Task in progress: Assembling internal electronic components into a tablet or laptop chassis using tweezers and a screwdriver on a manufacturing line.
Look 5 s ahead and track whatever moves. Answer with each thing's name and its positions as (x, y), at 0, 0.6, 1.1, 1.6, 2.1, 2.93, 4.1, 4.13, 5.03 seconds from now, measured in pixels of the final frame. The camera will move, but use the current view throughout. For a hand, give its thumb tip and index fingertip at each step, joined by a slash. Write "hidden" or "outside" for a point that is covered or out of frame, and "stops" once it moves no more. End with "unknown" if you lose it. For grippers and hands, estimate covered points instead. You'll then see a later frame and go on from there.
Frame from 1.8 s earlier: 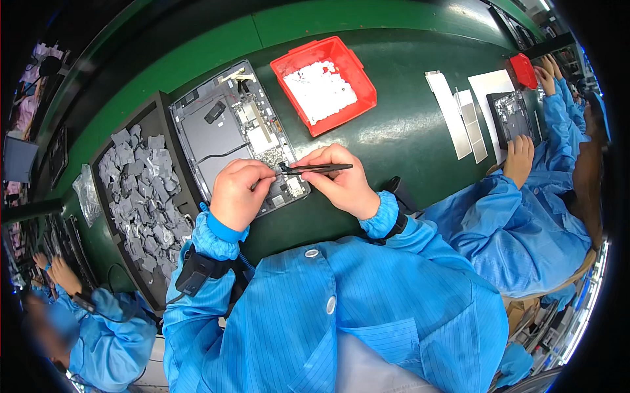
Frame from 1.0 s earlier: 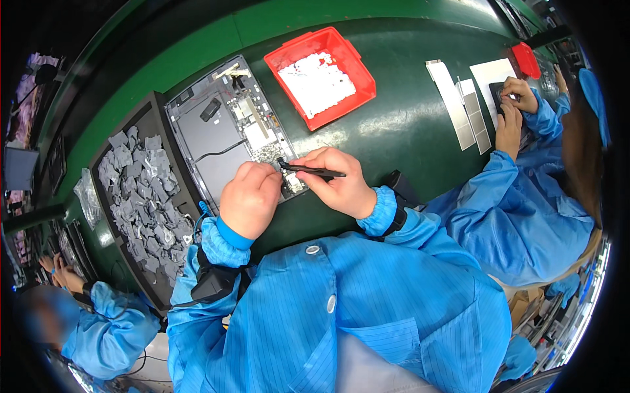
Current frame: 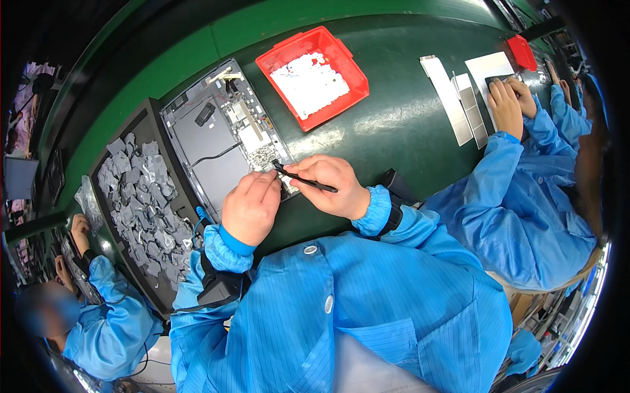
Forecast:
black tweezers: (308, 182) (310, 183) (313, 172) (299, 131) (312, 117) (273, 116) (286, 103) (286, 103) (288, 107)
gray speaker module with wire: hidden hidden hidden hidden (150, 167) (208, 85) (215, 90) (215, 90) (221, 86)
left hand: (269, 194)/(277, 180) (276, 199)/(278, 185) (229, 178)/(238, 163) (165, 174)/(153, 163) (161, 176)/(151, 162) (208, 78)/(207, 70) (216, 83)/(215, 76) (216, 84)/(215, 76) (223, 84)/(219, 71)
right hand: (293, 185)/(299, 176) (298, 183)/(308, 181) (296, 176)/(303, 167) (280, 138)/(284, 125) (295, 122)/(297, 108) (262, 120)/(266, 108) (270, 105)/(274, 98) (269, 105)/(273, 98) (270, 104)/(278, 106)

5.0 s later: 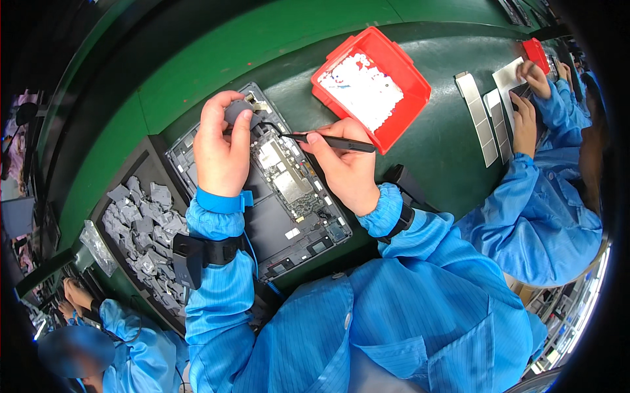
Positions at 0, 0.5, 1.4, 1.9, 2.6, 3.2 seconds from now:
black tweezers: (330, 141) (329, 142) (329, 143) (320, 156) (319, 152) (337, 219)
gray speaker module with wire: (241, 113) (241, 114) (240, 115) (243, 114) (242, 109) (235, 100)
left hand: (245, 112)/(238, 95) (244, 111)/(237, 95) (243, 112)/(237, 96) (265, 131)/(238, 97) (265, 132)/(230, 88) (215, 90)/(200, 103)
right hand: (308, 138)/(317, 139) (308, 138)/(316, 141) (307, 138)/(315, 144) (301, 152)/(306, 149) (301, 154)/(308, 147) (336, 229)/(324, 218)

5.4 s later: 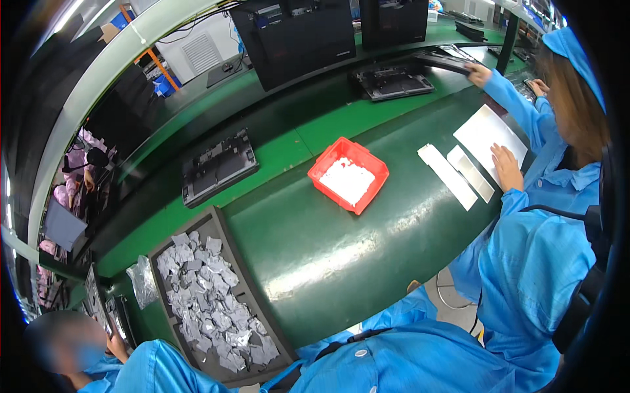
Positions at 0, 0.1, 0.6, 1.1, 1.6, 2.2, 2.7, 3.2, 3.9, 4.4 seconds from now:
black tweezers: hidden hidden (444, 39) hidden hidden hidden hidden (307, 103) (345, 237) hidden
open tablet chassis: (395, 82) (395, 82) (395, 82) (387, 82) (385, 77) (318, 102) (321, 281) (276, 242) (284, 232) (285, 233)
left hand: (55, 282)/(63, 267) (67, 276)/(76, 263) (119, 274)/(116, 222) outside/(83, 318) (135, 291)/(140, 226) (198, 231)/(183, 192) (283, 283)/(284, 266) (254, 251)/(252, 246) (311, 263)/(311, 255) (327, 255)/(325, 250)
right hand: (514, 185)/(509, 176) (497, 158)/(492, 149) (467, 27)/(451, 21) (377, 91)/(377, 92) (371, 79)/(371, 82) (351, 90)/(348, 91) (311, 253)/(305, 247) (285, 116)/(287, 125) (330, 242)/(331, 240) (332, 257)/(331, 254)

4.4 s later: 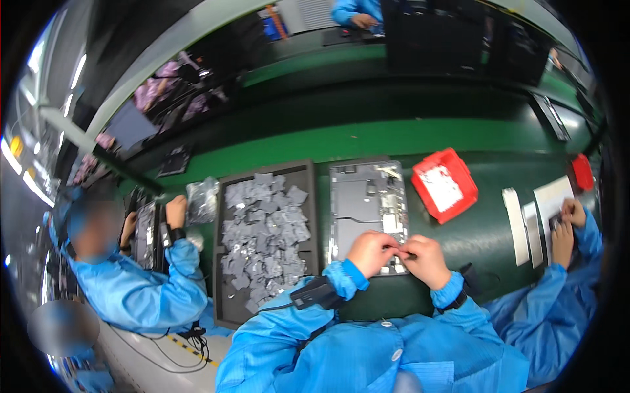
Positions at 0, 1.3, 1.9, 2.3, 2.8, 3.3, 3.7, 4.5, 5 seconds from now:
black tweezers: hidden (431, 242) (414, 253) (413, 260) (411, 263) (425, 258) (412, 267) (407, 234) (408, 209)
gray speaker module with wire: hidden hidden hidden hidden hidden hidden hidden (288, 193) (258, 175)
left hand: (395, 250)/(395, 245) (381, 251)/(384, 246) (379, 251)/(380, 248) (380, 262)/(384, 256) (380, 274)/(388, 265) (379, 272)/(385, 267) (381, 275)/(386, 268) (289, 197)/(287, 184) (255, 181)/(254, 172)
right hand: (398, 255)/(400, 252) (418, 244)/(421, 233) (404, 257)/(408, 250) (402, 261)/(408, 254) (401, 264)/(407, 259) (413, 259)/(421, 255) (403, 266)/(411, 264) (400, 234)/(405, 224) (397, 209)/(405, 201)

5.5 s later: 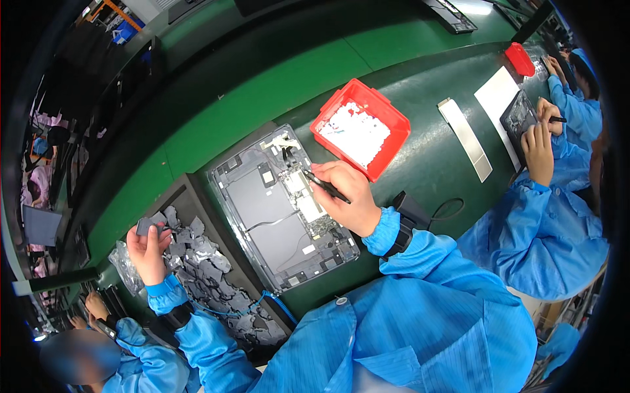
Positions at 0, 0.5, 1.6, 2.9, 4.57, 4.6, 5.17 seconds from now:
black tweezers: (327, 187) (347, 179) (337, 176) (335, 187) (343, 182) stops
gray speaker module with wire: (147, 227) (251, 156) (269, 155) (274, 158) (264, 157) stops
left hand: (151, 226)/(146, 220) (258, 159)/(251, 148) (278, 159)/(267, 151) (281, 162)/(267, 156) (275, 160)/(258, 150) stops
right hand: (314, 185)/(320, 176) (327, 186)/(333, 172) (319, 177)/(326, 171) (319, 183)/(329, 182) stops

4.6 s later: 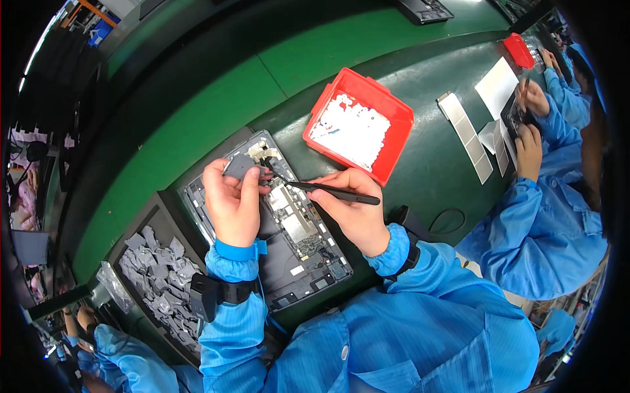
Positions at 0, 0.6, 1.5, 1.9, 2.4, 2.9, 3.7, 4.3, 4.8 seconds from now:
black tweezers: (335, 193) (334, 195) (330, 198) (329, 199) (323, 204) (321, 206) (338, 191) stops
gray speaker module with wire: (241, 167) (243, 167) (254, 162) (253, 162) (252, 161) (252, 163) (240, 165) stops
left hand: (254, 170)/(234, 158) (254, 171)/(236, 159) (267, 166)/(246, 158) (265, 167)/(245, 158) (265, 167)/(242, 157) (261, 168)/(240, 157) stops
right hand: (314, 195)/(322, 188) (311, 196)/(318, 190) (309, 194)/(318, 193) (308, 195)/(319, 193) (307, 198)/(316, 195) (304, 200)/(313, 197) (319, 193)/(325, 186) stops

